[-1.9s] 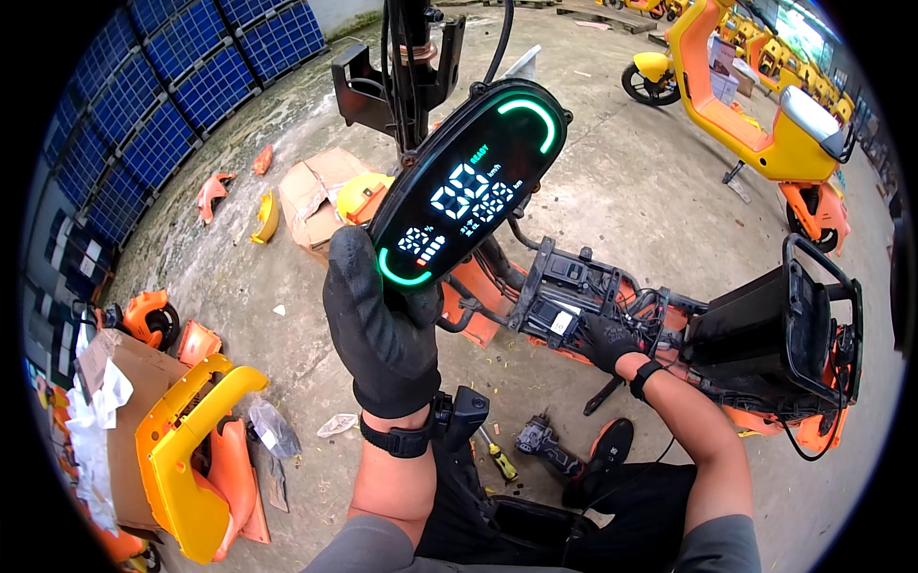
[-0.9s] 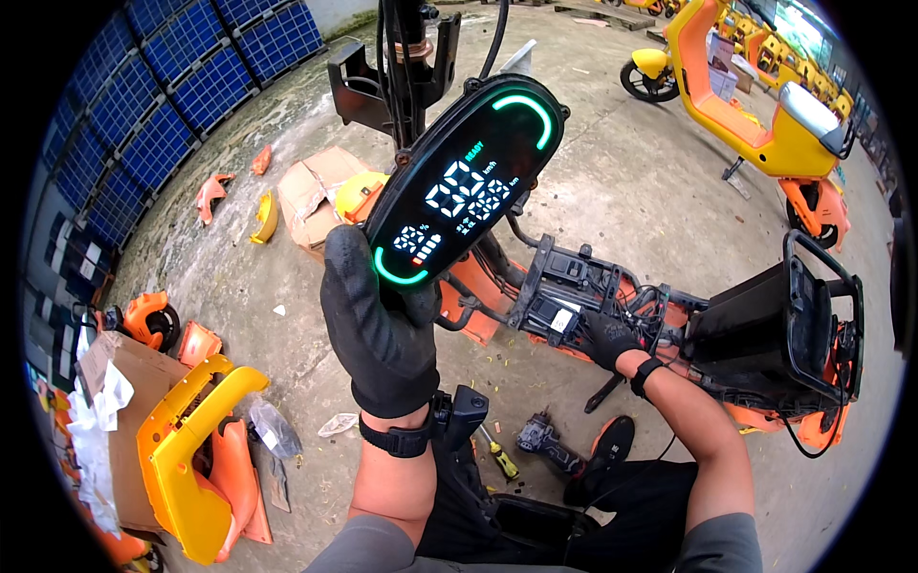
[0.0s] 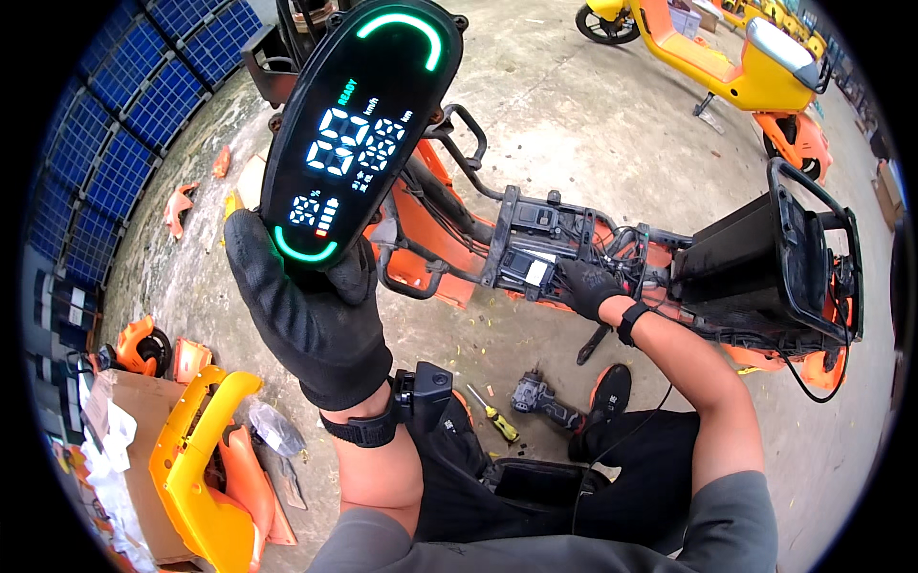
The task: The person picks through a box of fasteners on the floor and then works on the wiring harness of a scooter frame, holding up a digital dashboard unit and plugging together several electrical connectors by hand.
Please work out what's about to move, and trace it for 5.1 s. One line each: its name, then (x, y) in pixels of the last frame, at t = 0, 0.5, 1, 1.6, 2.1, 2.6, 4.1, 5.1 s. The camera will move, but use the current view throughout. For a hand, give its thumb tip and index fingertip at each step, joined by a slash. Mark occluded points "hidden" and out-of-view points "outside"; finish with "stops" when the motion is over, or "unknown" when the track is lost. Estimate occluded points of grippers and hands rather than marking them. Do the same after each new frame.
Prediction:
oval digital dashboard display: (359, 132) (356, 130) (359, 125) (352, 127) (373, 133) (340, 117) (421, 76) (403, 66)
left hand: (232, 226)/(286, 177) (231, 222)/(291, 187) (233, 219)/(300, 198) (232, 218)/(302, 191) (241, 221)/(298, 198) (230, 221)/(314, 193) (379, 179)/(376, 141) (376, 187)/(384, 158)

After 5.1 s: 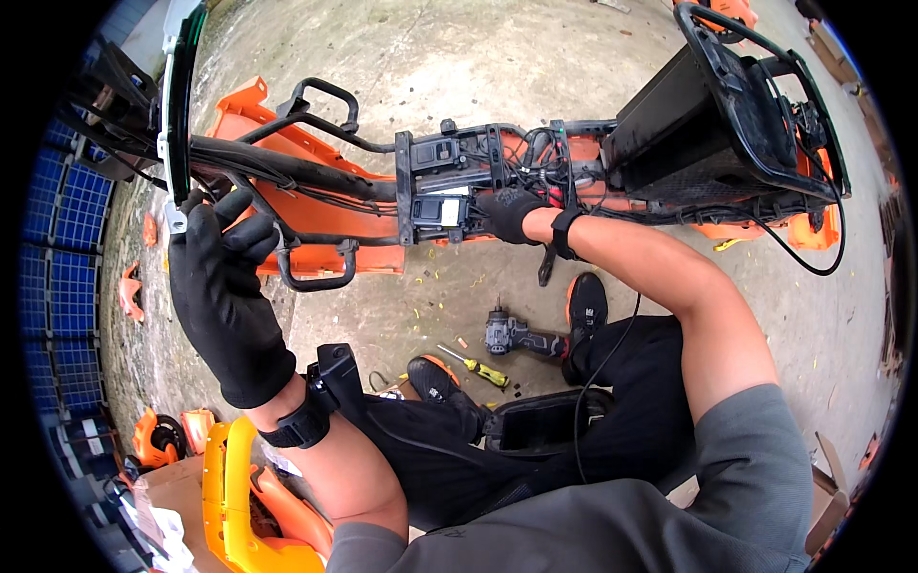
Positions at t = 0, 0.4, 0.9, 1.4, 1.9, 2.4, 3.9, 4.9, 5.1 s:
left hand: (198, 227)/(207, 189) (208, 223)/(214, 197) (181, 226)/(165, 192) (193, 226)/(176, 191) (191, 227)/(174, 191) (190, 228)/(177, 189) (188, 226)/(184, 195) (180, 235)/(188, 192) (180, 235)/(186, 191)

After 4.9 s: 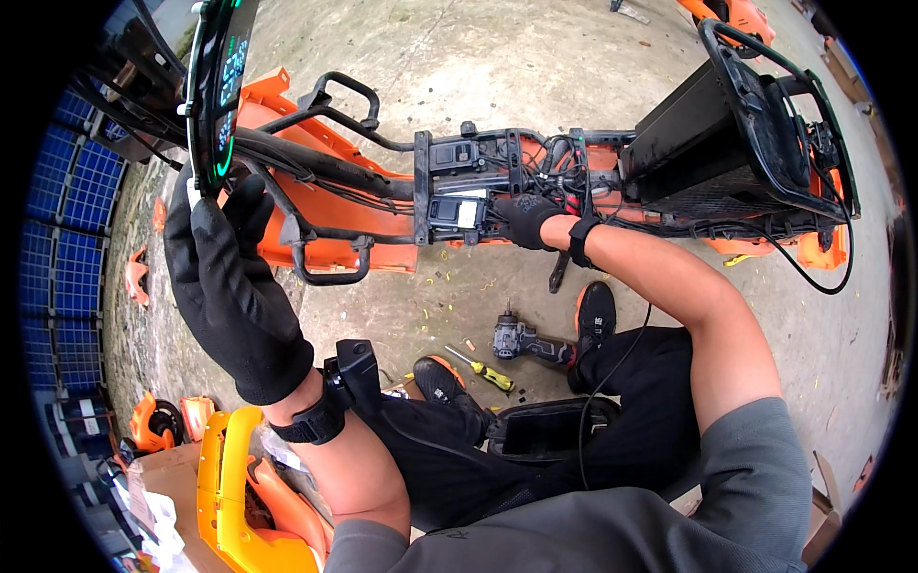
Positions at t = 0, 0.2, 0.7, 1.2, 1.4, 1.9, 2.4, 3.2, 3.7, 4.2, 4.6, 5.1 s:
oval digital dashboard display: (217, 86) (217, 86) (212, 89) (213, 88) (215, 90) (214, 89) (211, 94) (205, 96) stops
left hand: (199, 218)/(209, 176) (198, 219)/(207, 175) (199, 213)/(201, 170) (199, 214)/(198, 170) (200, 215)/(197, 169) (204, 212)/(201, 170) (201, 211)/(201, 173) (213, 208)/(209, 176) (218, 205)/(221, 176) (233, 201)/(230, 169) (265, 191)/(255, 164) (385, 192)/(375, 167)

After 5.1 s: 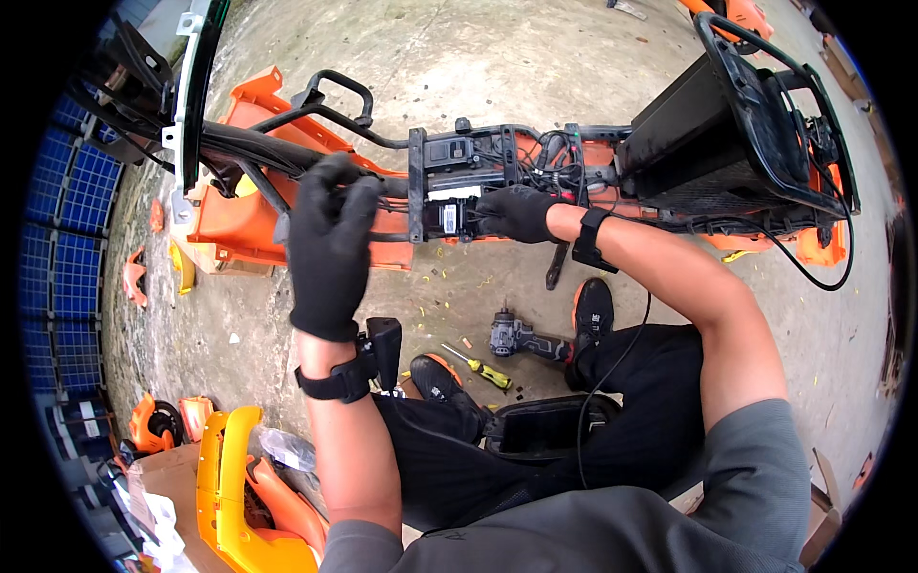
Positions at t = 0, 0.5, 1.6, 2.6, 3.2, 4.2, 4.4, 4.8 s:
black electronic module with white label: (450, 218) (496, 288) (526, 374) (540, 375) (512, 367) (507, 372) stops
black cable bundle with connectors: (545, 186) (513, 262) (559, 280) (549, 275) (562, 272) (565, 267) stops
left hand: (374, 191)/(365, 166) (514, 319)/(511, 276) (551, 355)/(537, 340) (536, 312)/(557, 333) (540, 325)/(537, 335) (530, 328)/(523, 335) stops
right hand: (487, 226)/(484, 217) (520, 280)/(517, 280) (600, 253)/(601, 253) (555, 283)/(542, 272) (587, 251)/(592, 241) (595, 248)/(595, 247) (596, 242)/(586, 244) (592, 232)/(593, 236)

